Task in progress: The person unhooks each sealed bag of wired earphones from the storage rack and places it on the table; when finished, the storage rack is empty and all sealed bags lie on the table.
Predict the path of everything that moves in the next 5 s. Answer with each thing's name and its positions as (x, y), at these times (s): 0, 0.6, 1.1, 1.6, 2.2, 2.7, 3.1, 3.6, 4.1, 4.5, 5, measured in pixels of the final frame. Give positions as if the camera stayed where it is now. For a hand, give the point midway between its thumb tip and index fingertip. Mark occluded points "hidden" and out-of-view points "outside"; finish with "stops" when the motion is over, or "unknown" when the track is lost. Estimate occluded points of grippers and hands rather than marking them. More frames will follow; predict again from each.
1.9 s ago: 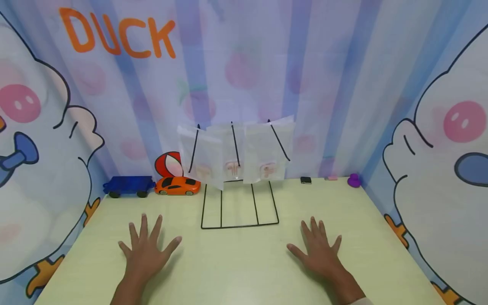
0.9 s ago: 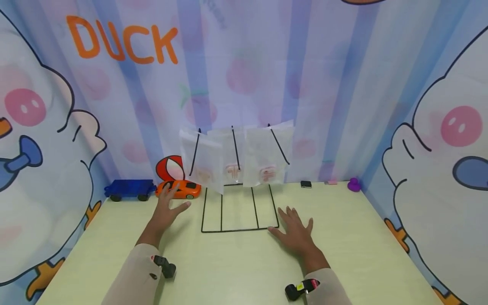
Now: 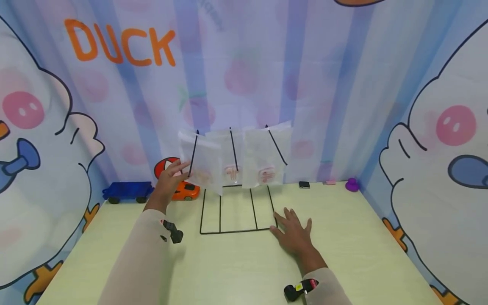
sealed bag of pink earphones: (201, 163) (198, 165) (199, 166) (198, 170) (197, 175) (195, 179) (193, 184) (191, 191) (190, 198) (188, 204) (186, 210)
left hand: (196, 165) (199, 176) (203, 182) (202, 185) (199, 191) (196, 195) (194, 200) (192, 208) (190, 217) (188, 222) (186, 228)

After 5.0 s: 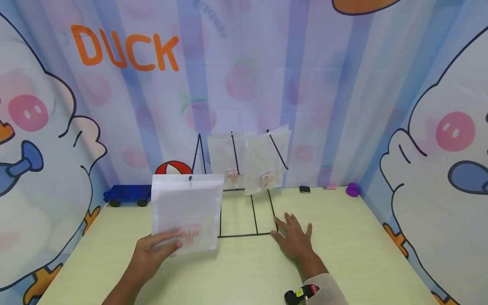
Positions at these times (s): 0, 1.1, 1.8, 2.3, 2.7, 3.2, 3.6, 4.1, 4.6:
sealed bag of pink earphones: (187, 213) (174, 226) (168, 236) (167, 236) (168, 237) (170, 236) stops
left hand: (186, 232) (173, 238) (167, 242) (167, 239) (168, 240) (168, 238) (169, 238) (164, 239) (163, 237)

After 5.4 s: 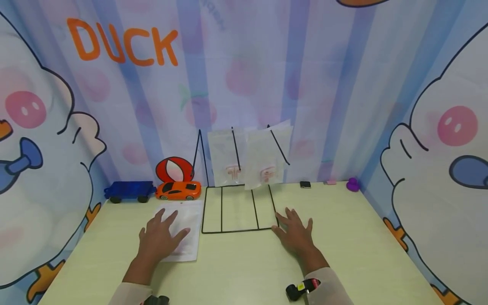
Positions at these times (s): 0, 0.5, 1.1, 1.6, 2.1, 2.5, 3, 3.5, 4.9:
sealed bag of pink earphones: (230, 158) (230, 158) (230, 158) (230, 158) (231, 158) (231, 158) (230, 162) (229, 166) (228, 185)
left hand: (187, 216) (200, 196) (211, 190) (226, 181) (234, 180) (235, 179) (231, 182) (228, 184) (222, 204)

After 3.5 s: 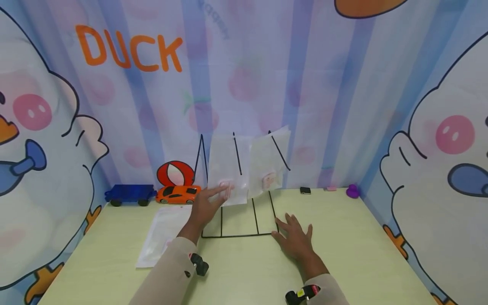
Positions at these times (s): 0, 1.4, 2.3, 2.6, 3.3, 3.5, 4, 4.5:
sealed bag of pink earphones: (230, 170) (229, 190) (229, 201) (228, 206) (225, 212) (220, 218) (206, 223) (180, 226)
left hand: (229, 189) (223, 208) (222, 221) (219, 224) (216, 230) (211, 233) (195, 237) (173, 233)

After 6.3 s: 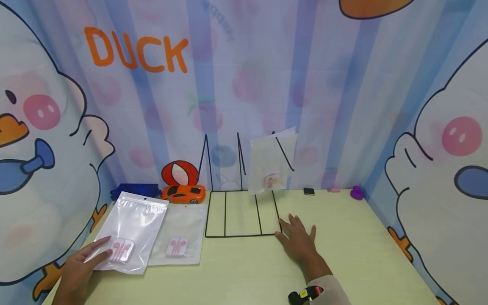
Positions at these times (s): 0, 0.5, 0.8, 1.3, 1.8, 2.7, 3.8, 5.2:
left hand: (121, 234) (116, 236) (119, 237) (117, 242) (117, 240) (133, 228) (203, 216) (240, 219)

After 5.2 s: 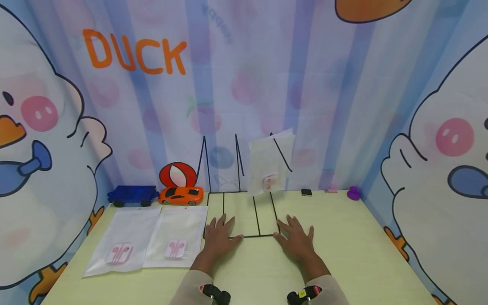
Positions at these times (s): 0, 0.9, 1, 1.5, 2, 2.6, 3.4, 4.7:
sealed bag of pink earphones: (270, 165) (270, 165) (270, 165) (270, 165) (270, 165) (270, 166) (272, 169) (281, 184)
right hand: (273, 221) (274, 220) (275, 218) (279, 203) (278, 185) (273, 186) (273, 189) (286, 204)

